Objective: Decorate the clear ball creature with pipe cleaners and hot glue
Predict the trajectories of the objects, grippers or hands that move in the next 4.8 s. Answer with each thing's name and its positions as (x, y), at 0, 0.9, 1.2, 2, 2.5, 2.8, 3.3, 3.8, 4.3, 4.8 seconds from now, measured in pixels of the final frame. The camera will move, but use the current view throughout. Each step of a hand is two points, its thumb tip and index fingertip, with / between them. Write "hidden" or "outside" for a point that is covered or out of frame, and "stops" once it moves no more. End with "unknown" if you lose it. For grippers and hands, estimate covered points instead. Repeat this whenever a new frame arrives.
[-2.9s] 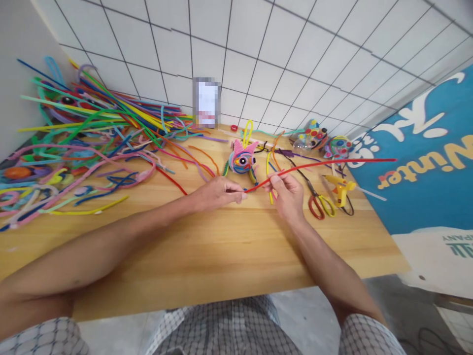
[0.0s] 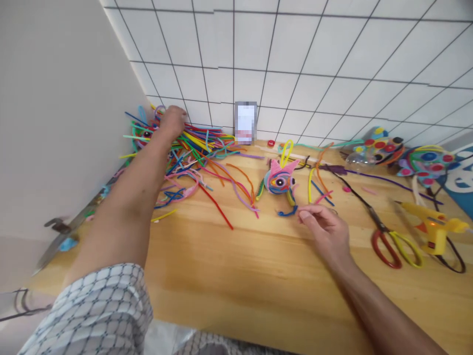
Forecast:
left hand: (197, 110)/(190, 116) (279, 171)/(276, 165) (277, 173)/(274, 169) (275, 178)/(276, 176) (273, 180)/(275, 175) (280, 179)/(275, 176) (282, 179)/(274, 178) (282, 180)/(275, 179) (279, 178)/(276, 177) (277, 172)/(278, 172)
right hand: (300, 211)/(297, 211) (309, 185)/(306, 181) (294, 185)/(298, 174) (288, 196)/(288, 184) (287, 196)/(288, 185) (287, 196)/(286, 183) (283, 198)/(282, 183) (283, 198)/(282, 182) (285, 197)/(285, 183) (293, 190)/(293, 180)

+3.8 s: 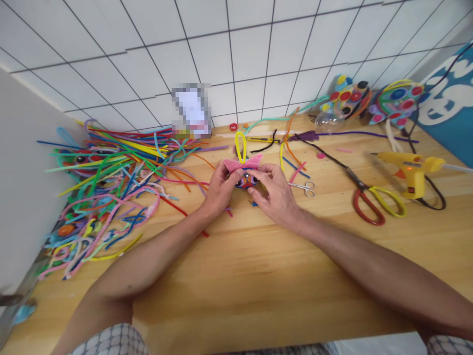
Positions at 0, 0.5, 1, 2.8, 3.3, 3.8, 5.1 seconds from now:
short blue pipe cleaner: (255, 204) (255, 204) (255, 204) (255, 204) (255, 204) (255, 204) (270, 227)
left hand: (243, 170)/(237, 169) (240, 168)/(238, 167) (235, 162)/(238, 162) (233, 166)/(230, 153) (209, 163)/(199, 136) (277, 238)/(279, 239) (271, 228)/(271, 230)
right hand: (252, 188)/(244, 172) (252, 186)/(247, 172) (257, 177)/(255, 166) unknown

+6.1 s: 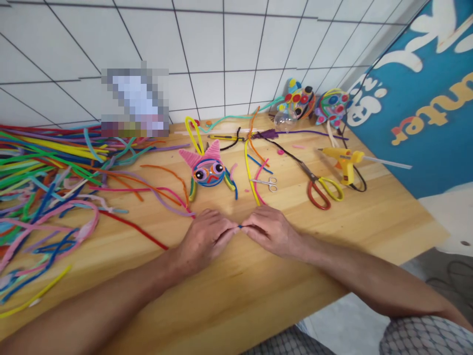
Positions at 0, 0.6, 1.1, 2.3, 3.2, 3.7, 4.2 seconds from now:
short blue pipe cleaner: (240, 227) (236, 227) (239, 216) (227, 223) stops
long yellow pipe cleaner: (38, 297) (38, 297) (38, 297) (38, 297) (38, 297) (48, 285) (125, 249)
left hand: (236, 226)/(236, 232) (238, 227)/(240, 223) (239, 230)/(242, 215) (244, 235)/(244, 235) (232, 258)/(233, 256) (56, 286)/(62, 279) (121, 255)/(132, 255)
right hand: (242, 227)/(245, 232) (244, 225)/(246, 229) (255, 210)/(253, 203) (247, 222)/(242, 225) (246, 225)/(244, 228) (242, 229)/(242, 230) (241, 230)/(240, 229)

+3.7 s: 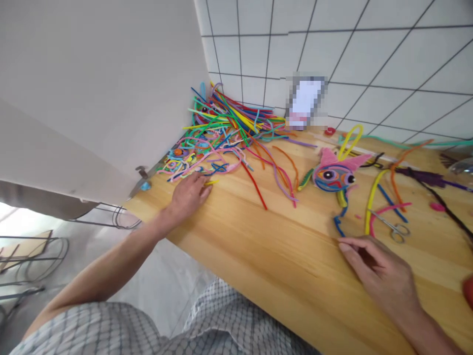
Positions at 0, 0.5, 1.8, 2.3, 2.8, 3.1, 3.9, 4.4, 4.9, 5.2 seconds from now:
long yellow pipe cleaner: (209, 182) (246, 191) (354, 232) (353, 217) (353, 214) (353, 213) (355, 215) (354, 215) (356, 216) (358, 212)
red and yellow scissors: (468, 291) (468, 291) (468, 291) (468, 291) outside outside (418, 287) (368, 283) (392, 293) (393, 277)
left hand: (210, 186)/(210, 184) (240, 193)/(242, 197) (346, 233)/(343, 238) (344, 218)/(339, 223) (345, 217)/(337, 219) (345, 216)/(339, 220) (346, 218)/(341, 222) (345, 217)/(340, 222) (345, 219)/(341, 222) (347, 216)/(344, 220)
right hand: (342, 245)/(339, 245) (341, 244)/(338, 243) (354, 235)/(352, 240) (455, 242)/(450, 242) outside outside (455, 272)/(420, 256) (373, 305)/(370, 268) (369, 295)/(369, 264) (376, 278)/(363, 252)

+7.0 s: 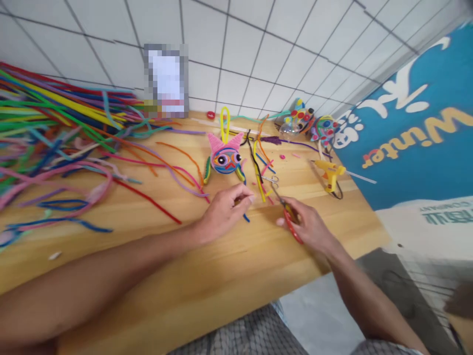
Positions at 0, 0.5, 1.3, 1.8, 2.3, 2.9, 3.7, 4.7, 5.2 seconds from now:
long yellow pipe cleaner: (199, 144) (160, 108) hidden hidden hidden hidden hidden hidden hidden
small yellow pipe cleaner snippet: hidden hidden hidden hidden (261, 191) (259, 194) (262, 198) (266, 204) (263, 203)
red and yellow scissors: (287, 212) (294, 200) (301, 193) stops
left hand: (252, 198)/(251, 203) (177, 133)/(170, 122) (256, 206)/(256, 212) (261, 200)/(260, 205) (257, 193)/(257, 195) (259, 196)/(257, 198) (263, 199)/(258, 200) (266, 208)/(264, 210) (266, 206)/(262, 209)
right hand: (273, 218)/(274, 203) (286, 205)/(286, 192) (269, 192)/(266, 193) (266, 198)/(265, 202) (264, 193)/(263, 194) (262, 194)/(262, 197) (265, 196)/(265, 200) (265, 205)/(270, 209) (263, 202)/(265, 206)

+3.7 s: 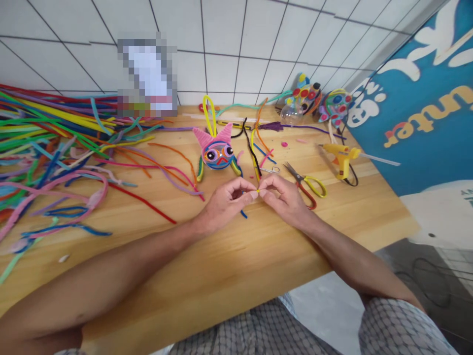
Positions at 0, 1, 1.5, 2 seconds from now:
left hand: (257, 194)/(254, 195) (263, 203)/(261, 204) (261, 201)/(257, 204) (251, 202)/(247, 205)
right hand: (260, 190)/(261, 194) (260, 200)/(267, 204) (258, 197)/(262, 200) (252, 201)/(256, 201)

